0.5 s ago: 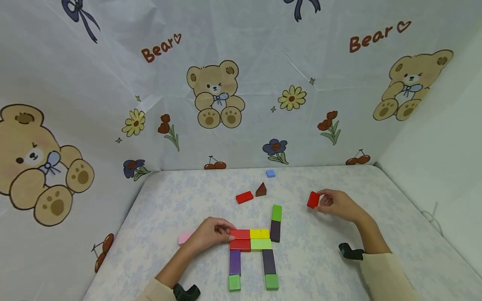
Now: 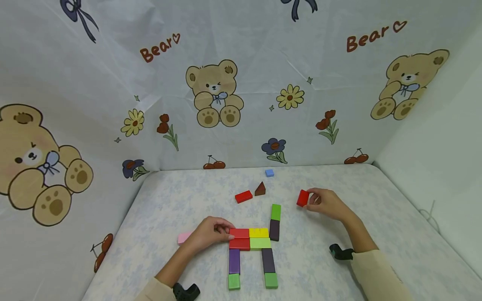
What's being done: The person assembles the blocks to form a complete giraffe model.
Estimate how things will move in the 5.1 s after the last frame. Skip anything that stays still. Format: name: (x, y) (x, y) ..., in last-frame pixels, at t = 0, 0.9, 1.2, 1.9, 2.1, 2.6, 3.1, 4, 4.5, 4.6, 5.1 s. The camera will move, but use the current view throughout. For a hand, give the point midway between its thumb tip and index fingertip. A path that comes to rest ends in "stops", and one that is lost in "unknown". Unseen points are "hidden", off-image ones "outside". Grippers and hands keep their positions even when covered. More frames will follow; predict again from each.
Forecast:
red rectangular block: (303, 198) (291, 199) (290, 199) (282, 196) (281, 197) (279, 197) stops
right hand: (310, 201) (297, 200) (296, 198) (287, 196) stops

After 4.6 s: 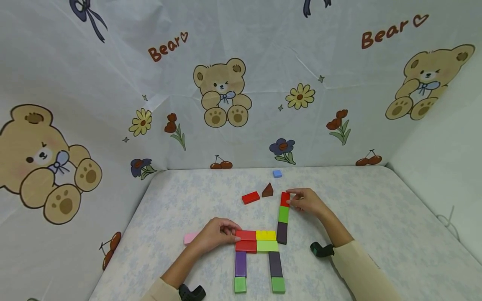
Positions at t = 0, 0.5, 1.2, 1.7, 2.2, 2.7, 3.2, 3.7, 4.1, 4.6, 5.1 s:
red rectangular block: (251, 197) (251, 197) (251, 197) (251, 197) (251, 197) (249, 198) (250, 211) (250, 211) (250, 211) (258, 205) (269, 194)
right hand: (291, 198) (292, 198) (289, 190) (271, 200) (259, 199) (253, 202) (254, 210) (253, 212) (253, 212) (261, 208) (272, 197)

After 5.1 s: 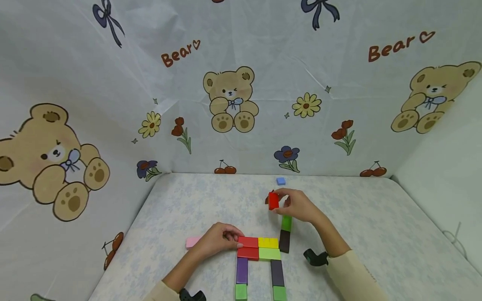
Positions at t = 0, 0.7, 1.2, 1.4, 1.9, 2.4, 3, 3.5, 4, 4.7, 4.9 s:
red rectangular block: (273, 201) (288, 193) (302, 192) (304, 196) (303, 198) (301, 198) (293, 194) stops
right hand: (276, 204) (291, 194) (305, 195) (308, 198) (308, 200) (307, 196) (299, 193) (295, 194) (295, 193) (287, 178) (285, 179)

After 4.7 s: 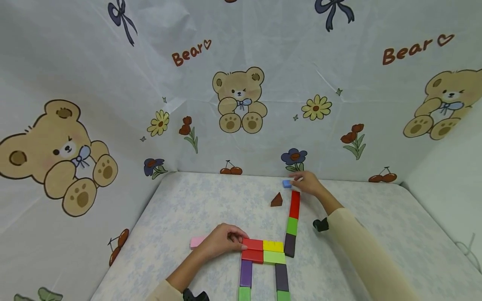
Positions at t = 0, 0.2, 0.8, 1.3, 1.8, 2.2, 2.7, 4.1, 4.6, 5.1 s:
small blue square block: (287, 184) (287, 183) (289, 184) (296, 186) stops
right hand: (294, 181) (292, 182) (293, 185) (302, 187) (302, 187) (303, 189) (302, 189) (296, 190) (282, 198) (275, 199)

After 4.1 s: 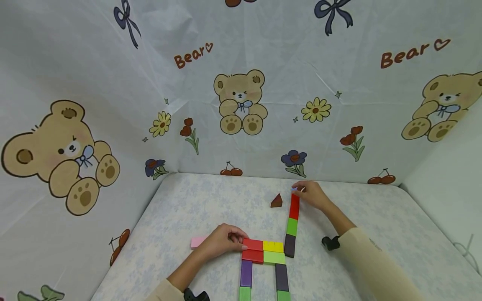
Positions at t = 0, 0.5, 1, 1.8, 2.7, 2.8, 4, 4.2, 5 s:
brown pointed block: (276, 201) (276, 201) (272, 201) (272, 202) (295, 191) (301, 189) (310, 191) stops
right hand: (296, 191) (282, 199) (275, 200) (276, 203) (301, 191) (307, 190) (316, 190) stops

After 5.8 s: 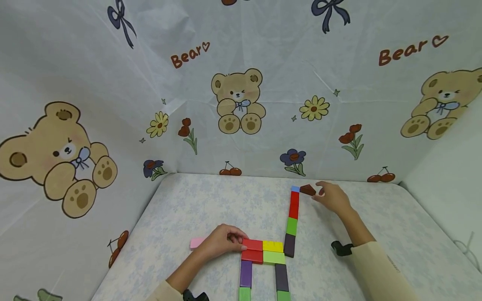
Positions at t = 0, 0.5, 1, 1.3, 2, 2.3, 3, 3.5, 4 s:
left hand: (251, 246) (250, 246) (250, 246) (250, 246) (250, 246) (250, 246) (245, 236) (233, 229) (213, 236)
right hand: (318, 193) (312, 209) (303, 227) (296, 236) (294, 244) stops

